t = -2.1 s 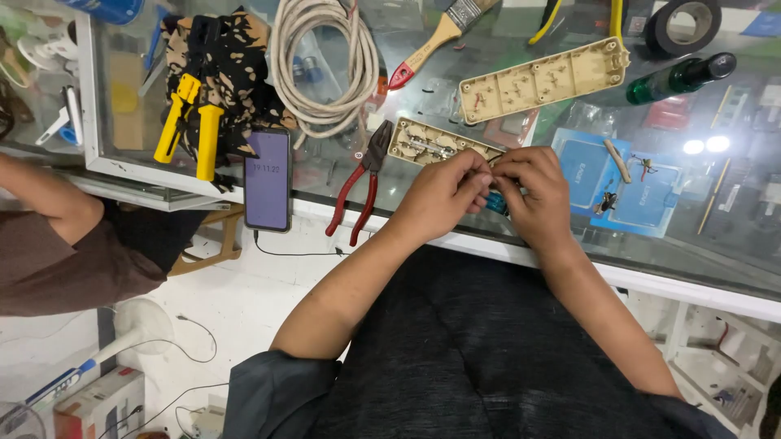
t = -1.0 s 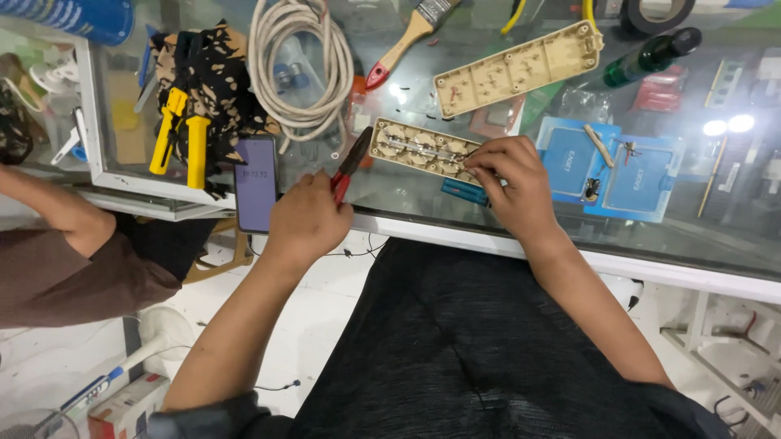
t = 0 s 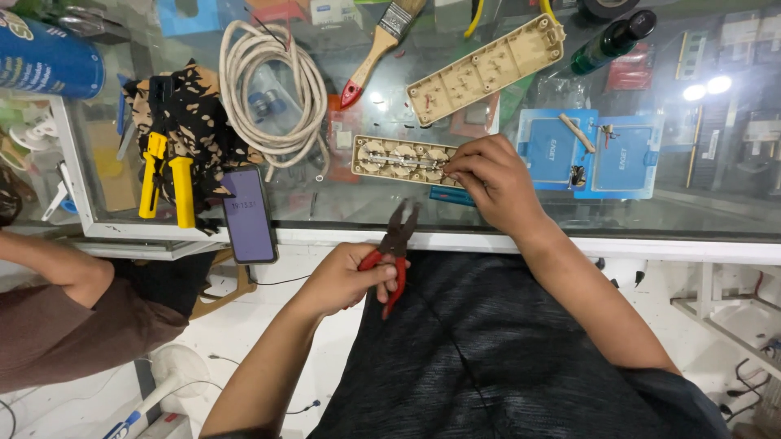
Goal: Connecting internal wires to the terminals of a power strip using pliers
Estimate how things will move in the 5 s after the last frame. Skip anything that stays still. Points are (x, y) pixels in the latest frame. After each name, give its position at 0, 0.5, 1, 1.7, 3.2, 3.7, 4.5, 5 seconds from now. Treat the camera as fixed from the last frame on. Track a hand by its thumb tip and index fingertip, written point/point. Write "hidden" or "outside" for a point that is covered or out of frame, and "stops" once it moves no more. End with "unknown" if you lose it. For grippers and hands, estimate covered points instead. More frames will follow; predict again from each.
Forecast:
red-handled pliers: (393, 249) (402, 240) (406, 225) (405, 222) (400, 226) (409, 231) (403, 225) (404, 226)
left hand: (396, 268)/(397, 270) (385, 262)/(414, 236) (386, 248)/(416, 229) (388, 244)/(410, 241) (390, 241)/(405, 233) (385, 258)/(415, 242) (384, 249)/(406, 247) (386, 251)/(408, 251)

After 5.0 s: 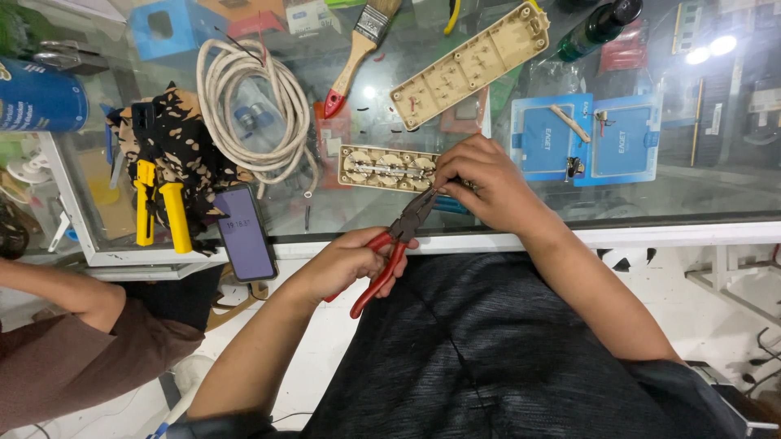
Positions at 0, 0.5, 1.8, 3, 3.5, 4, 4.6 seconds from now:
red-handled pliers: (397, 238) (399, 236) (358, 240) (326, 213) (318, 211) stops
left hand: (381, 264)/(403, 262) (388, 267)/(407, 267) (356, 265)/(377, 225) (333, 233)/(309, 196) (381, 226)/(380, 201) (403, 183)/(408, 182) (398, 179)/(406, 175)
right hand: (437, 184)/(438, 186) (435, 181)/(436, 184) (438, 181)/(432, 182) (453, 192)/(454, 167) (434, 180)/(433, 180) (436, 182)/(434, 186) (435, 183)/(433, 188)

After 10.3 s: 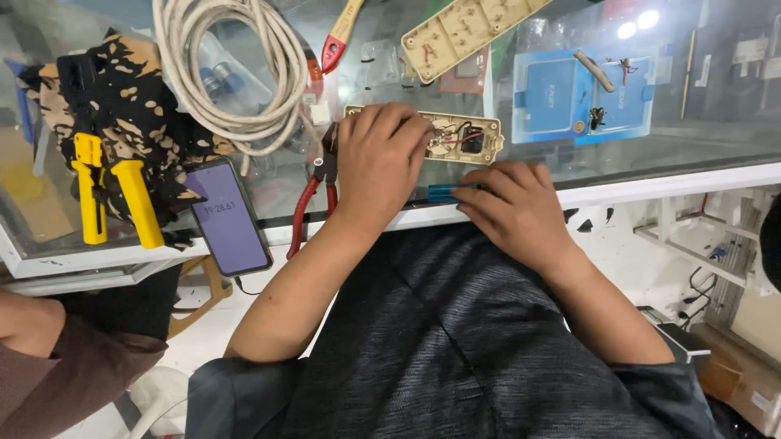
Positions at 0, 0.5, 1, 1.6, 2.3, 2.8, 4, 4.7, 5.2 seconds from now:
beige power strip base with terminals: (422, 135) (436, 139) (445, 141) (442, 140) (439, 141) (439, 142) (446, 147) (448, 155) (451, 154)
blue lighter: (451, 193) (531, 152) (514, 163) stops
thin copper contact strip: hidden hidden hidden hidden hidden hidden (442, 93) (431, 111) (431, 111)
left hand: (427, 132)/(427, 130) (443, 135)/(445, 132) (447, 135)/(449, 132) (448, 137)/(449, 133) (447, 137)/(447, 137) (447, 142)/(451, 123) (471, 152)/(463, 159) (358, 236)/(301, 203) (325, 222)/(306, 205)
right hand: (457, 198)/(456, 191) (547, 152)/(541, 146) (514, 124)/(508, 114) (510, 122)/(491, 124) (478, 122)/(481, 129) (477, 128)/(477, 136) (486, 132)/(487, 139) (485, 125)/(486, 127) (493, 116)/(488, 120)

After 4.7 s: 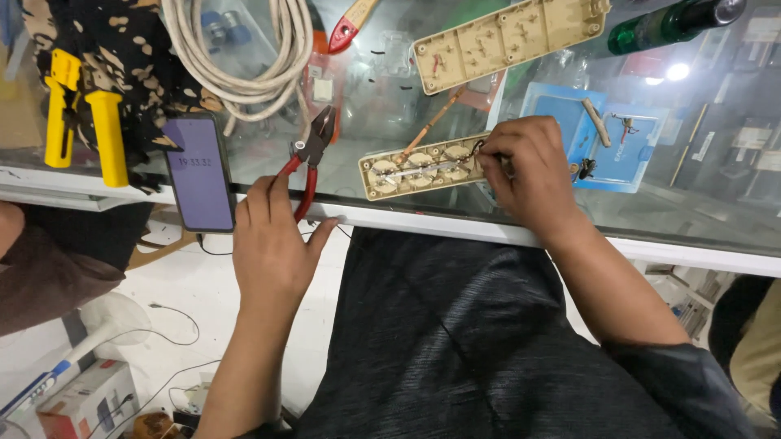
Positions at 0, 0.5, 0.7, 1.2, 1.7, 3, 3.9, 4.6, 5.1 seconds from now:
red-handled pliers: (303, 163) (308, 167) (350, 200) (437, 214) (400, 170) (426, 153) (425, 151) (422, 154) (424, 167)
beige power strip base with terminals: (439, 166) (442, 167) (449, 169) (452, 167) (448, 175) (451, 174) (455, 174) (455, 174) (462, 171)
left hand: (332, 222)/(282, 176) (304, 199)/(288, 178) (364, 222)/(353, 219) (442, 231)/(447, 242) (365, 194)/(368, 188) (368, 159)/(370, 178) (368, 148)/(359, 165) (370, 158)/(369, 167) (419, 187)/(392, 182)
right hand: (482, 146)/(483, 149) (492, 140)/(485, 143) (497, 139)/(486, 145) (491, 143)/(490, 145) (484, 144)/(480, 151) (475, 148)/(475, 146) (482, 145)/(483, 150) stops

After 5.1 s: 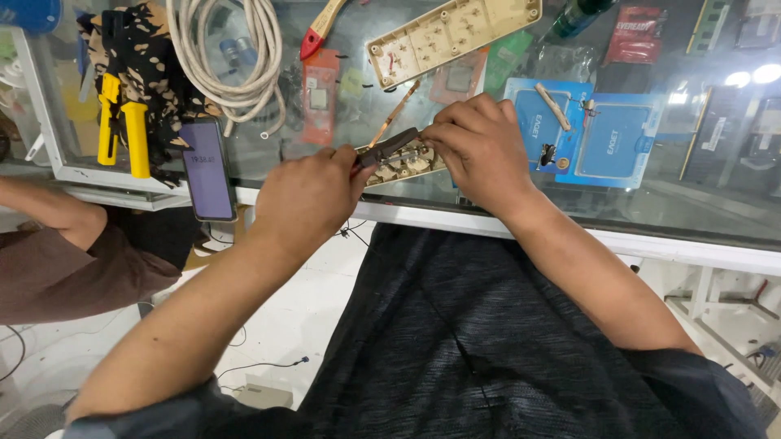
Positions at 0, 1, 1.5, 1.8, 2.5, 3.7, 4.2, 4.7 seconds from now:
red-handled pliers: (369, 157) (359, 170) (352, 170) (275, 182) (307, 138) (298, 144) stops
beige power strip base with terminals: (403, 160) (397, 156) (393, 157) (394, 157) (394, 156) (379, 158) (373, 155) (394, 150)
left hand: (366, 177)/(344, 173) (358, 179)/(341, 149) (348, 191)/(329, 169) (284, 193)/(273, 176) (326, 147)/(307, 106) (385, 145)/(385, 153) (384, 142)/(386, 146) (408, 154)/(404, 155)
right hand: (425, 134)/(426, 141) (426, 139)/(424, 144) (428, 136)/(425, 143) (429, 132)/(423, 138) (422, 146)/(425, 150) (475, 123)/(458, 114) (450, 143)/(432, 121) (433, 161)/(436, 120)

